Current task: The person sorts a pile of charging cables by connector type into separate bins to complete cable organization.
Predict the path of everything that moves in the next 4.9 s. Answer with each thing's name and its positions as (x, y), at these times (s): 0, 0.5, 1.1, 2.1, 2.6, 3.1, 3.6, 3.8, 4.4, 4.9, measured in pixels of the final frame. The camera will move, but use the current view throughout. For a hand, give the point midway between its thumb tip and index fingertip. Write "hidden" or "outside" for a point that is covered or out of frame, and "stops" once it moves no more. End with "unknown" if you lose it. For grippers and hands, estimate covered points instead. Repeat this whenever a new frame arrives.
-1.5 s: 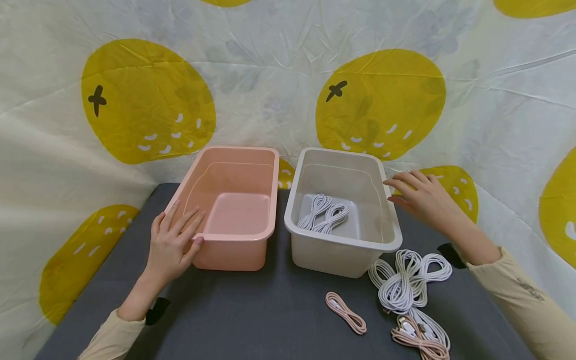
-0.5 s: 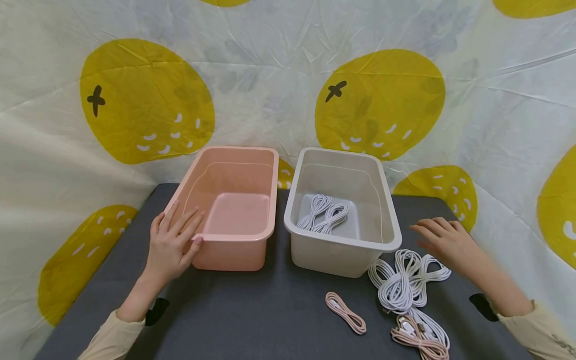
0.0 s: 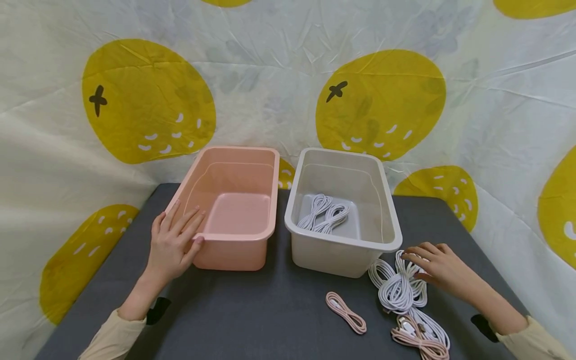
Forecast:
thick coiled white cable: (404, 279) (404, 279) (405, 279) (408, 275) (415, 270) (436, 263) (454, 248) (460, 241) (467, 219) (459, 197)
right hand: (416, 269) (408, 284) (411, 287) (401, 283) (411, 275) (428, 266) (441, 249) (446, 243) (456, 220) (448, 198)

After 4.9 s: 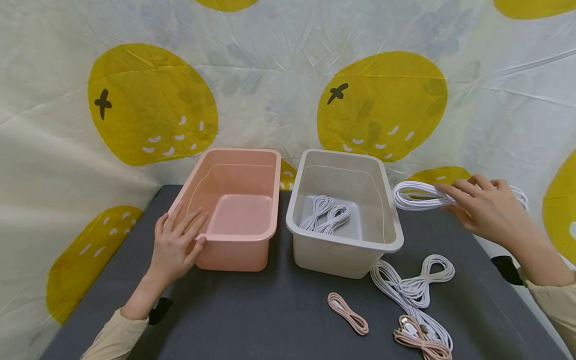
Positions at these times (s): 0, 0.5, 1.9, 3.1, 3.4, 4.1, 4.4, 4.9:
thick coiled white cable: (459, 197) (434, 178) (354, 164) (335, 213) stops
right hand: (449, 198) (426, 181) (355, 167) (385, 181) (397, 189) (420, 221) (427, 235) (434, 258)

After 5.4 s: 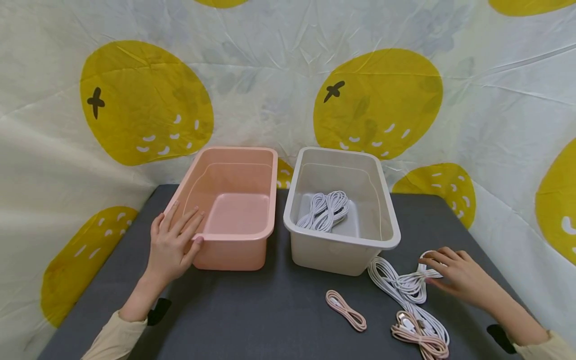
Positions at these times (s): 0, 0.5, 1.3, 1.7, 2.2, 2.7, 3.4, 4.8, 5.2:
figure-eight white cable bundle: (421, 275) (421, 275) (422, 275) (423, 275) (435, 271) (449, 256) (466, 226) (392, 182) (368, 180)
right hand: (430, 274) (429, 285) (417, 287) (422, 285) (423, 277) (435, 258) (441, 226) (376, 191) (355, 190)

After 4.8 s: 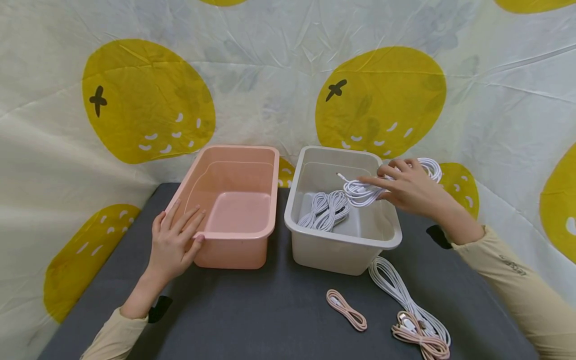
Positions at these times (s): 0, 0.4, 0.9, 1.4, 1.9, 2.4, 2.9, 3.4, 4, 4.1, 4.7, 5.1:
figure-eight white cable bundle: (392, 182) (368, 180) (347, 212) stops
right hand: (377, 191) (356, 190) (350, 183) (354, 187) (372, 190) (401, 206) (421, 231) (415, 258) (401, 276) (400, 278) (397, 287) (398, 287)

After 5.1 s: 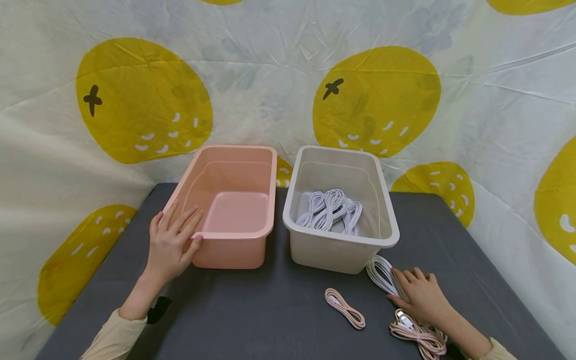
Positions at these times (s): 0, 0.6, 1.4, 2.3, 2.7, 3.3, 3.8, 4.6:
long looped white cable: (407, 300) (415, 291) (428, 276) (452, 242) (456, 217) (434, 187) (396, 174) (347, 169)
right hand: (396, 285) (407, 284) (418, 271) (435, 231) (442, 211) (423, 186) (386, 174) (351, 173)

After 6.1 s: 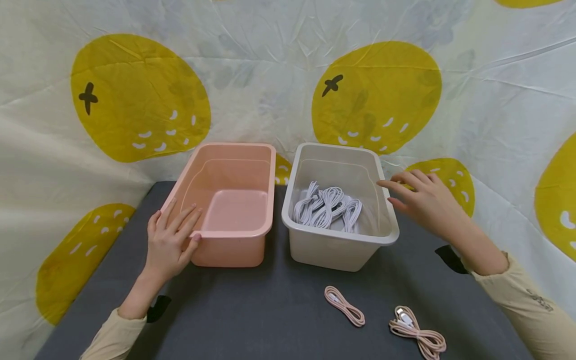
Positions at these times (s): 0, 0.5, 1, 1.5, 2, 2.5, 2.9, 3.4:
right hand: (386, 195) (410, 216) (411, 244) (396, 270) (364, 286) (344, 298) (344, 301) (344, 303)

